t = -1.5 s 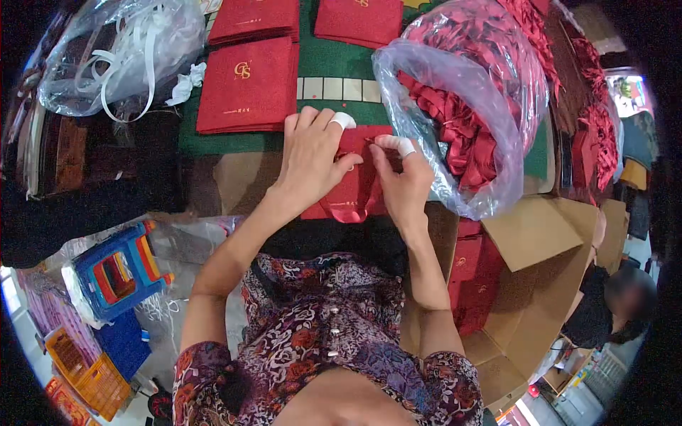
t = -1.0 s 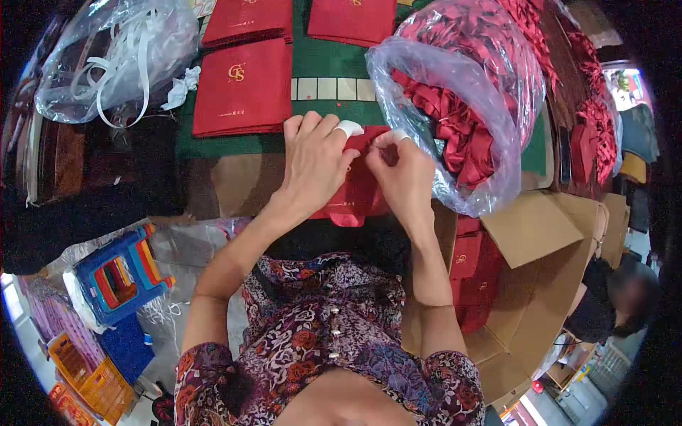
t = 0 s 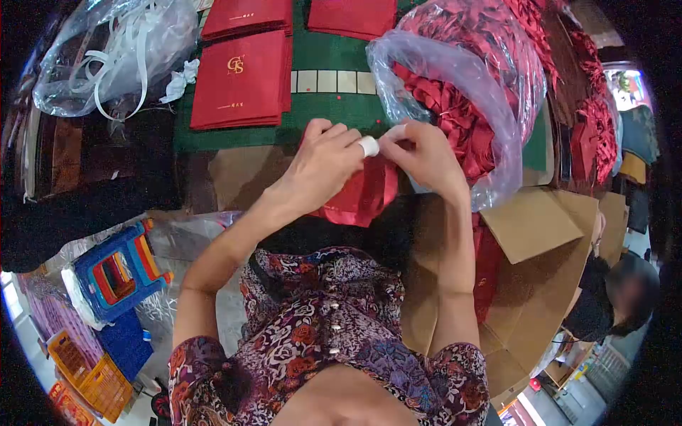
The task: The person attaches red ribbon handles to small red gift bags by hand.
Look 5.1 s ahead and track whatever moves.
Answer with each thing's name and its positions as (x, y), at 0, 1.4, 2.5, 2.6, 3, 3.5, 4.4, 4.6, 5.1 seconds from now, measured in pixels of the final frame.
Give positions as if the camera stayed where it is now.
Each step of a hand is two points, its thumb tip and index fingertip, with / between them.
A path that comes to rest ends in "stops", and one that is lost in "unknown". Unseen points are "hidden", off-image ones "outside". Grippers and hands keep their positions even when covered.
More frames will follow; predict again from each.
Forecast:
small red gift bag: (352, 179) (359, 173) (365, 174) (364, 174) (362, 175) (359, 181) (355, 177) (361, 179) (362, 186)
red ribbon handle: (364, 211) (365, 143) (371, 150) (370, 150) (367, 146) (364, 175) (358, 202) (362, 187) (361, 190)
left hand: (356, 165)/(365, 152) (343, 141)/(340, 133) (326, 163)/(333, 148) (325, 161)/(333, 148) (327, 171)/(343, 152) (335, 169)/(337, 151) (331, 154)/(325, 143) (330, 154)/(325, 141) (338, 138)/(328, 123)
right hand: (384, 144)/(386, 142) (361, 162)/(365, 158) (351, 175)/(357, 168) (345, 178)/(353, 174) (348, 173)/(354, 167) (364, 140)/(368, 129) (346, 131)/(349, 135) (351, 100)/(351, 106) (354, 135)/(361, 128)

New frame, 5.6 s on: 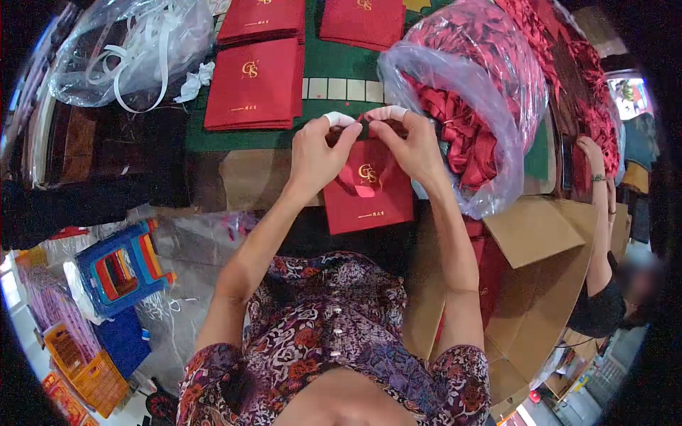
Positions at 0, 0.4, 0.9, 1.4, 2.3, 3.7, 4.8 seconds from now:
small red gift bag: (368, 185) (364, 188) (375, 160) (337, 169) (339, 174) (359, 171) (357, 179)
red ribbon handle: (365, 190) (363, 194) (380, 169) (378, 122) (362, 114) (361, 106) (361, 106)
red ribbon handle: hidden hidden hidden hidden (437, 129) (381, 174) (372, 194)
left hand: (355, 128)/(346, 126) (368, 135)/(367, 135) (357, 184)/(345, 137) (315, 196)/(293, 150) (333, 223)/(352, 176) (357, 148)/(356, 134) (370, 160)/(371, 144)
right hand: (374, 127)/(370, 117) (378, 130)/(369, 126) (410, 99)/(404, 102) (445, 98)/(442, 89) (433, 140)/(436, 133) (417, 150)/(429, 153) (390, 160)/(396, 156)

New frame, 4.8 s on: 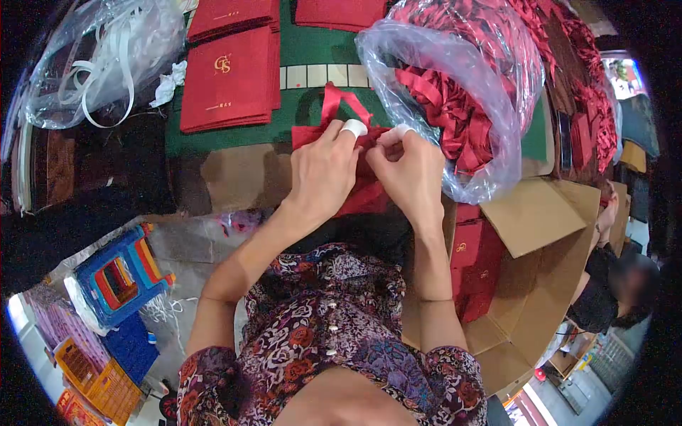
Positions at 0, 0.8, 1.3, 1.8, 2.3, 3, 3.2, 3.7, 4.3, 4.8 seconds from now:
small red gift bag: (343, 170) (343, 173) (333, 172) (334, 172) (333, 176) (332, 175) (332, 177) (335, 177) (361, 176) (365, 183)
red ribbon handle: (339, 98) (339, 98) (339, 111) (322, 110) (324, 98) (330, 99) (330, 99) (330, 99) (326, 110) (337, 117)
red ribbon handle: (360, 186) (352, 200) (365, 180) (360, 152) (348, 146) (336, 183) (333, 183) (335, 181) (342, 177) (375, 205)
left hand: (356, 150)/(356, 133) (351, 150)/(354, 133) (354, 159)/(360, 150) (356, 155)/(351, 148) (313, 127)/(335, 124) (308, 150)/(304, 123) (312, 153)/(306, 127) (316, 149)/(315, 138) (321, 150)/(323, 141) (337, 172)/(336, 161)
right hand: (378, 148)/(384, 143) (370, 143)/(376, 141) (376, 142)/(379, 140) (374, 97)/(375, 102) (347, 148)/(345, 137) (341, 145)/(337, 133) (336, 149)/(341, 140) (332, 152)/(343, 148) (339, 148)/(346, 137) (349, 157)/(351, 151)

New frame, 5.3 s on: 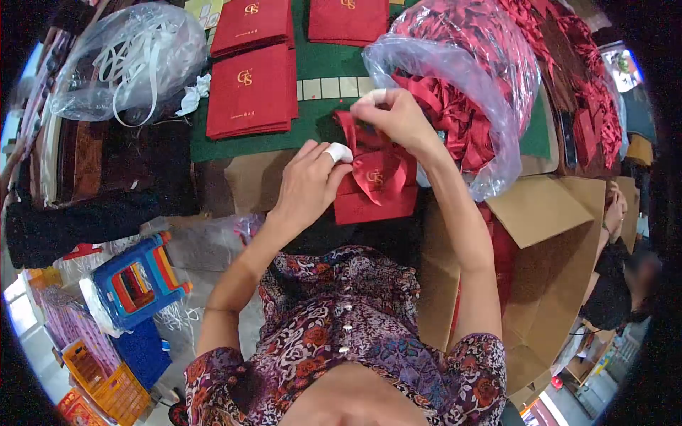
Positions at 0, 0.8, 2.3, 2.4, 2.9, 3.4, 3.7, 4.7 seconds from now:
small red gift bag: (375, 181) (368, 180) (366, 168) (351, 126) outside (348, 22) stops
small red gift bag: (249, 91) (249, 91) (249, 91) (249, 91) (249, 91) (252, 94) (261, 105) (354, 153)
red ribbon handle: (346, 120) (328, 106) (380, 128) (354, 82) outside outside outside hidden
red ribbon handle: (378, 194) (368, 185) (387, 81) (353, 43) outside outside hidden hidden
left hand: (347, 168)/(348, 155) (356, 129)/(350, 118) (339, 181)/(329, 130) (324, 149)/(307, 95) outside (288, 80)/(271, 39) (294, 143)/(289, 101) (355, 148)/(368, 148)
right hand: (355, 110)/(354, 115) (371, 119)/(379, 114) (425, 64)/(417, 57) (443, 87)/(439, 78) (435, 166)/(434, 155) (416, 167)/(415, 156) (426, 135)/(429, 120) (356, 195)/(351, 177)

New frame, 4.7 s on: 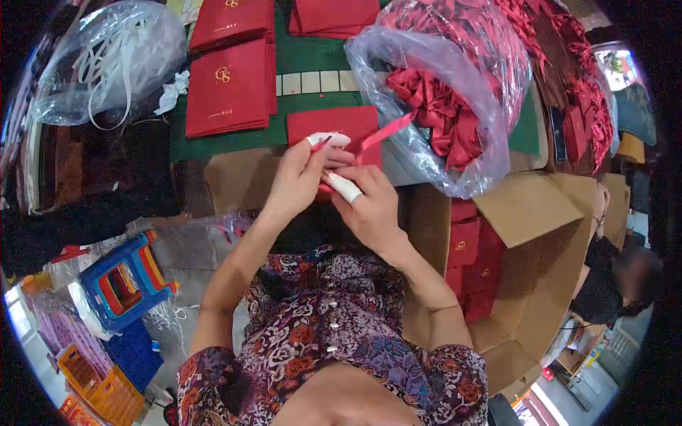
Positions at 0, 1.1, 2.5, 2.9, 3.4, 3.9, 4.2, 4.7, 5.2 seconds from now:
small red gift bag: (336, 149) (335, 159) (339, 166) (332, 162) (347, 173) (347, 173) (348, 173) (351, 179) (365, 177)
red ribbon handle: (382, 134) (362, 171) (349, 156) (359, 165) (361, 168) (353, 140) (363, 157) (355, 158) (354, 148)
left hand: (334, 145)/(348, 145) (341, 134)/(335, 109) (343, 149)/(345, 132) (348, 161)/(355, 146) (349, 151)/(352, 138) (346, 154)/(341, 135) (308, 158)/(311, 123) (313, 151)/(313, 137) (318, 152)/(320, 144)
right hand: (336, 194)/(331, 175) (382, 135)/(387, 127) (367, 140)/(371, 130) (375, 131)/(380, 128) (379, 93)/(382, 92) (345, 147)/(348, 142) (377, 144)/(373, 134) (336, 153)/(341, 147) (335, 156)/(340, 152)

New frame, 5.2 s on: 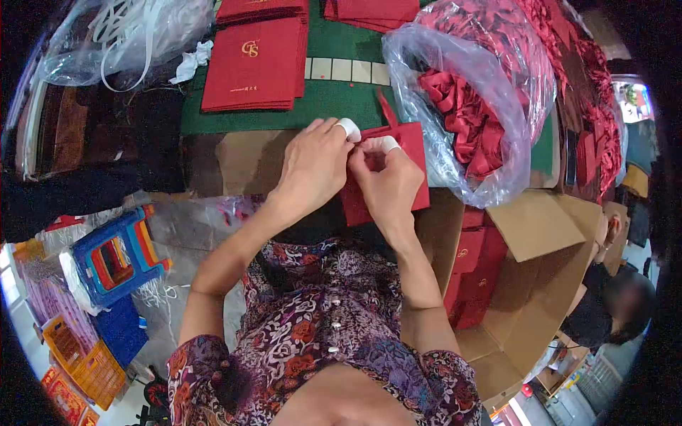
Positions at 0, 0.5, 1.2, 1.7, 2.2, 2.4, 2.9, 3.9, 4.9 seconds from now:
small red gift bag: (384, 174) (386, 176) (379, 177) (378, 182) (375, 182) (369, 179) (365, 180) (381, 161) (335, 154)
red ribbon handle: (382, 144) (388, 149) (393, 198) (389, 200) (386, 186) (379, 181) (378, 181) (396, 164) (379, 95)
left hand: (345, 142)/(347, 135) (354, 146)/(354, 137) (364, 158)/(365, 151) (362, 158)/(366, 148) (359, 147)/(357, 137) (353, 122)/(348, 115) (367, 118)/(353, 114) (368, 158)/(357, 111) (344, 187)/(357, 151)
right hand: (361, 149)/(366, 145) (372, 152)/(376, 144) (384, 143)/(388, 142) (377, 138)/(379, 134) (385, 103)/(383, 101) (420, 96)/(421, 92) (400, 122)/(411, 116) (417, 106)/(406, 112) (439, 106)/(449, 94)

